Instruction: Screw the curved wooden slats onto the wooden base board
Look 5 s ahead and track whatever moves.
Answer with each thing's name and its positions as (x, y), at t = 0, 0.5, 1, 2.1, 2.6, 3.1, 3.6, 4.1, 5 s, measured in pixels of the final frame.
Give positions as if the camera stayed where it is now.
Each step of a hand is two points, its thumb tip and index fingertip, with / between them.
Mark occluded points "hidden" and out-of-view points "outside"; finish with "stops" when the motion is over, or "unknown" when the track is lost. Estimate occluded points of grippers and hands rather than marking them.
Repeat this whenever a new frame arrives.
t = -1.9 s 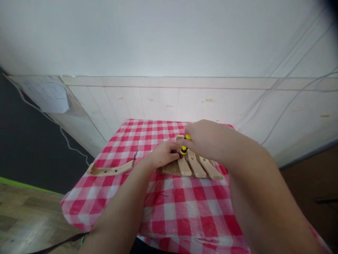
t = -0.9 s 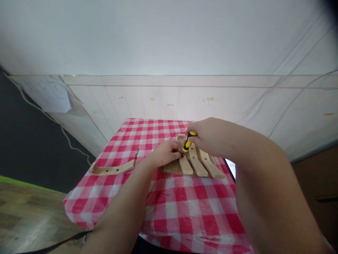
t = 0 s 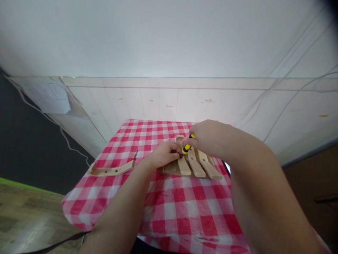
yellow and black screwdriver: (189, 144) (187, 145) (187, 147) (188, 123) (178, 129) (193, 121) (166, 138) (115, 194) (113, 182)
curved wooden slat: (111, 171) (111, 171) (111, 171) (111, 171) (111, 171) (111, 171) (111, 171) (104, 182) (117, 157)
left hand: (178, 157)/(183, 158) (178, 157)/(182, 158) (178, 157)/(183, 158) (179, 138)/(179, 130) (178, 141)/(175, 149) (173, 135)/(171, 148) (113, 159)/(119, 154) (95, 176)/(91, 167) (110, 145)/(117, 137)
right hand: (184, 140)/(192, 143) (181, 140)/(193, 144) (179, 138)/(193, 141) (200, 118)/(192, 118) (177, 128)/(176, 128) (182, 128)/(179, 130) (161, 148)/(150, 134) (125, 202)/(100, 193) (114, 205)/(95, 182)

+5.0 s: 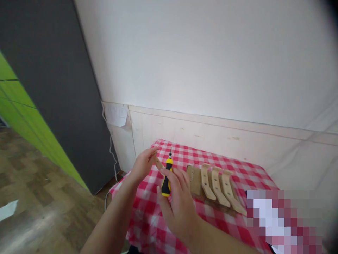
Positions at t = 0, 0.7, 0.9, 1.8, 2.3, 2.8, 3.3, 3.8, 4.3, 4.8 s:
yellow and black screwdriver: (167, 177) (225, 143) (222, 144) (208, 150) (210, 150) (210, 150) (210, 151) (209, 152) (208, 153) (167, 176)
curved wooden slat: (159, 164) (192, 176) (196, 177) (186, 175) (192, 178) (195, 180) stops
left hand: (156, 154)/(160, 150) (192, 158)/(194, 153) (194, 159)/(196, 153) (194, 163)/(199, 162) (194, 163)/(198, 162) (194, 164)/(198, 163) (195, 164)/(199, 163) (195, 164)/(199, 162) (186, 156)/(190, 150) (162, 160)/(164, 161)
right hand: (164, 193)/(161, 173) (220, 147)/(213, 140) (218, 148)/(211, 142) (204, 155)/(200, 148) (206, 153)/(202, 148) (207, 153)/(201, 148) (206, 154)/(201, 148) (204, 154)/(200, 149) (203, 155)/(197, 150) (169, 185)/(162, 169)

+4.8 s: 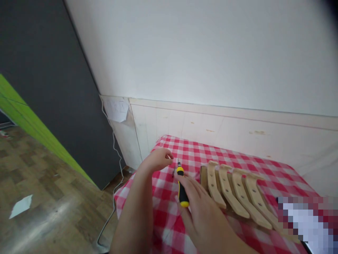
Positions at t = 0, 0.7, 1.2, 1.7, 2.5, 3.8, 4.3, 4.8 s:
yellow and black screwdriver: (182, 186) (179, 188) (181, 185) (186, 181) (255, 151) (230, 159) (226, 155) (223, 157)
small metal screw: hidden hidden hidden (182, 160) (219, 162) (218, 173) (216, 169) (215, 169)
left hand: (172, 161)/(174, 161) (173, 176)/(172, 177) (173, 175)/(171, 173) (180, 162)/(181, 164) (212, 165)/(212, 163) (214, 173)/(215, 173) stops
right hand: (186, 199)/(175, 176) (177, 199)/(176, 180) (177, 194)/(178, 176) (181, 187)/(182, 173) (244, 150)/(238, 157) (228, 159)/(228, 158) (229, 156)/(219, 145) (226, 157)/(217, 145)

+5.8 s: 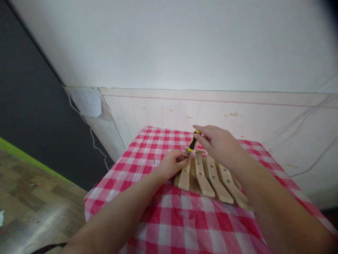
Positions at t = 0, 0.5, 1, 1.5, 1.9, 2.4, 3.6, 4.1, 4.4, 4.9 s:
yellow and black screwdriver: (193, 143) (192, 141) (191, 141) (192, 142) (195, 142) (199, 144) (201, 148) (201, 145) (199, 146) (198, 145)
right hand: (195, 135)/(190, 131) (196, 135)/(188, 129) (192, 136)/(186, 130) (193, 136)/(188, 131) (196, 137)/(191, 131) (200, 137)/(202, 140) (205, 140)/(198, 137) (204, 138)/(204, 142) (201, 137)/(198, 138) (202, 140)/(198, 136)

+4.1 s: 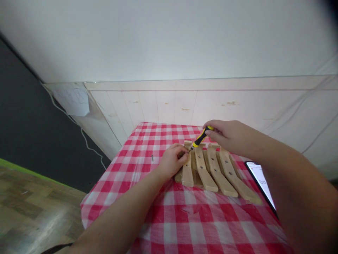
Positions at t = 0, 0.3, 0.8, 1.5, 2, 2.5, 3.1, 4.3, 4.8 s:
left hand: (187, 154)/(188, 156) (187, 154)/(188, 155) (187, 154)/(188, 155) (187, 155)/(188, 155) (185, 155)/(188, 150) (181, 161)/(189, 149) (191, 164)/(190, 153) stops
right hand: (204, 130)/(204, 134) (201, 130)/(197, 130) (202, 132)/(197, 128) (203, 128)/(201, 133) (198, 131)/(198, 133) (201, 132)/(203, 135) (196, 130)/(194, 127) (197, 130)/(201, 134) (195, 131)/(197, 134)

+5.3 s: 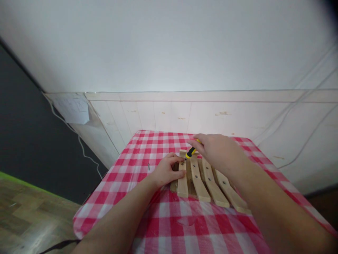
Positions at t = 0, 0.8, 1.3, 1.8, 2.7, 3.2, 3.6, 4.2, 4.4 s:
right hand: (191, 141)/(197, 146) (192, 144)/(201, 151) (191, 142)/(198, 148) (187, 146)/(195, 149) (193, 144)/(192, 146) (190, 148)/(186, 143) (192, 149)/(190, 141) (189, 150)/(183, 143) (192, 145)/(202, 151)

